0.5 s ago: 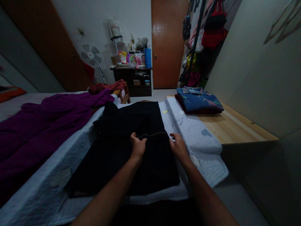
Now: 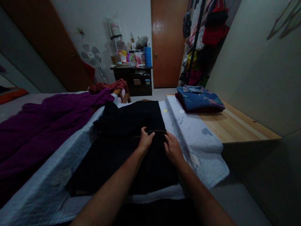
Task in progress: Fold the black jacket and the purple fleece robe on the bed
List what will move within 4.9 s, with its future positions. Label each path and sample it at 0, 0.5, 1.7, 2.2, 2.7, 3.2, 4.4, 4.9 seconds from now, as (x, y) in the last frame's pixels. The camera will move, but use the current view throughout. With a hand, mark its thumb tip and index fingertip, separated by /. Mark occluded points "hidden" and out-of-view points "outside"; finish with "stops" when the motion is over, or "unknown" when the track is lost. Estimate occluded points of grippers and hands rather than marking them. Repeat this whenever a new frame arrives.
left hand: (154, 133)/(147, 127) (151, 143)/(152, 136) (148, 140)/(150, 136) (156, 146)/(159, 137) (159, 147)/(160, 138) (149, 139)/(153, 132) (154, 171)/(155, 153) (155, 149)/(155, 139)
right hand: (165, 143)/(163, 135) (159, 156)/(155, 148) (160, 142)/(161, 132) (165, 134)/(165, 131) (166, 134)/(166, 133) (159, 141)/(158, 133) (161, 177)/(161, 158) (157, 132)/(155, 126)

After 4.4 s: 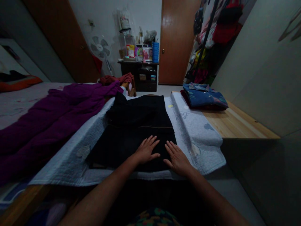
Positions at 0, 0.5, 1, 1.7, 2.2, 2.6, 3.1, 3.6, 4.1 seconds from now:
left hand: (159, 156)/(160, 141) (160, 138)/(161, 129) (157, 120)/(160, 115) (158, 118)/(160, 117) (158, 114)/(158, 111) (158, 116)/(159, 112) stops
right hand: (164, 161)/(165, 146) (163, 123)/(161, 118) (161, 122)/(160, 123) (160, 113)/(161, 109) (160, 107)/(161, 104) (157, 104)/(159, 101) (160, 100)/(161, 98) (162, 99)/(162, 99) (162, 99)/(162, 99)

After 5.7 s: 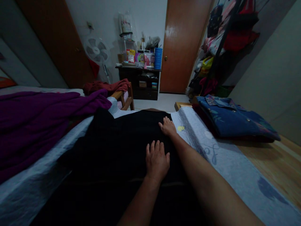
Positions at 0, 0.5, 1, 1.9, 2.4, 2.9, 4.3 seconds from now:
right hand: (159, 123)/(164, 118) (159, 120)/(165, 116) (161, 128)/(166, 123) (168, 147)/(170, 139) (163, 132)/(168, 126) (162, 123)/(167, 118) (162, 135)/(167, 128)

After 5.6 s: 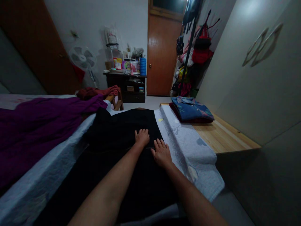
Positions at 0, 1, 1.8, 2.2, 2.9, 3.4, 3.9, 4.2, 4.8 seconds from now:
left hand: (148, 135)/(148, 132) (93, 137)/(96, 134) (102, 146)/(113, 139) (104, 137)/(105, 133) (102, 143)/(102, 141) (96, 133)/(98, 130) (112, 136)/(115, 135) (110, 142)/(111, 140) (134, 129)/(134, 126)
right hand: (151, 149)/(154, 141) (151, 150)/(154, 141) (151, 149)/(154, 142) (143, 141)/(147, 133) (143, 143)/(146, 135) (143, 143)/(144, 136) (146, 136)/(146, 136) (148, 128)/(147, 126) (144, 130)/(145, 127)

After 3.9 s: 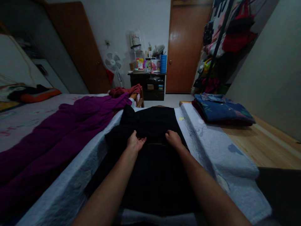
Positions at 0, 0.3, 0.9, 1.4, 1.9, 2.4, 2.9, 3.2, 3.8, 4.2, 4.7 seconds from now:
black jacket: (145, 154) (144, 153) (145, 151) (146, 151) (145, 150) (145, 149) stops
left hand: (136, 130)/(139, 130) (134, 136)/(135, 134) (155, 126)/(155, 123) (153, 123)/(151, 121) (159, 127)/(159, 124) (154, 131)/(158, 127) (155, 129)/(160, 127) (155, 129)/(161, 127) (160, 125)/(159, 130) (159, 124)/(159, 127) (161, 129)/(164, 128)
right hand: (167, 134)/(166, 134) (168, 127)/(168, 124) (165, 128)/(165, 125) (167, 126)/(167, 124) (165, 128)/(165, 125) (168, 126)/(168, 130) (162, 133)/(166, 130) (167, 133)/(167, 129) (164, 130)/(168, 129) (165, 131)/(168, 129) (168, 132)/(167, 131)

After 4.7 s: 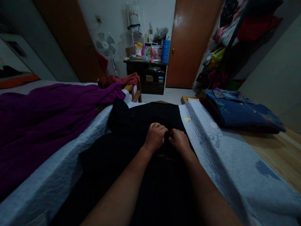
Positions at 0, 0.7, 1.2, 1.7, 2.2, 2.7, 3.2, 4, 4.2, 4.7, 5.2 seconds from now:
left hand: (163, 135)/(168, 134) (165, 135)/(167, 135) (165, 134)/(167, 134) (162, 136)/(164, 136) (160, 134)/(162, 135) (160, 133)/(163, 134) (162, 132)/(164, 132) stops

